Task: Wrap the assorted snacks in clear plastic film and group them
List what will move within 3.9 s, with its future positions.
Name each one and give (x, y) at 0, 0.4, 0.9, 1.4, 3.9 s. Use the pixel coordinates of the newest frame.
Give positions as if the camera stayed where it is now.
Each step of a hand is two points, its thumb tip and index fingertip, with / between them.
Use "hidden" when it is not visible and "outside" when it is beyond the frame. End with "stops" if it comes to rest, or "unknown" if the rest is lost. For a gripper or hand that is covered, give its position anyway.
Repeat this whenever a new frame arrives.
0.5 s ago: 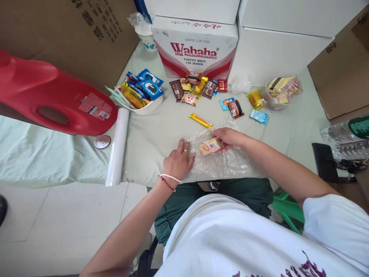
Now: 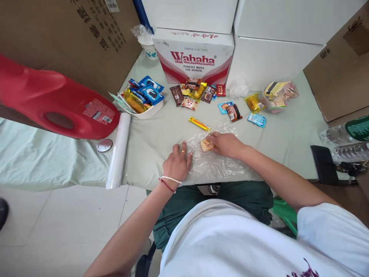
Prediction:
clear plastic film sheet: (214, 157) (214, 157) (214, 157) (214, 157) (216, 143)
left hand: (191, 153)/(185, 143) (178, 153)/(177, 140) (182, 144)/(182, 132) (188, 157)/(196, 146) (207, 145)/(208, 142)
right hand: (213, 148)/(207, 140) (217, 151)/(212, 141) (230, 170)/(226, 166) (211, 147)/(207, 138) (212, 156)/(203, 158)

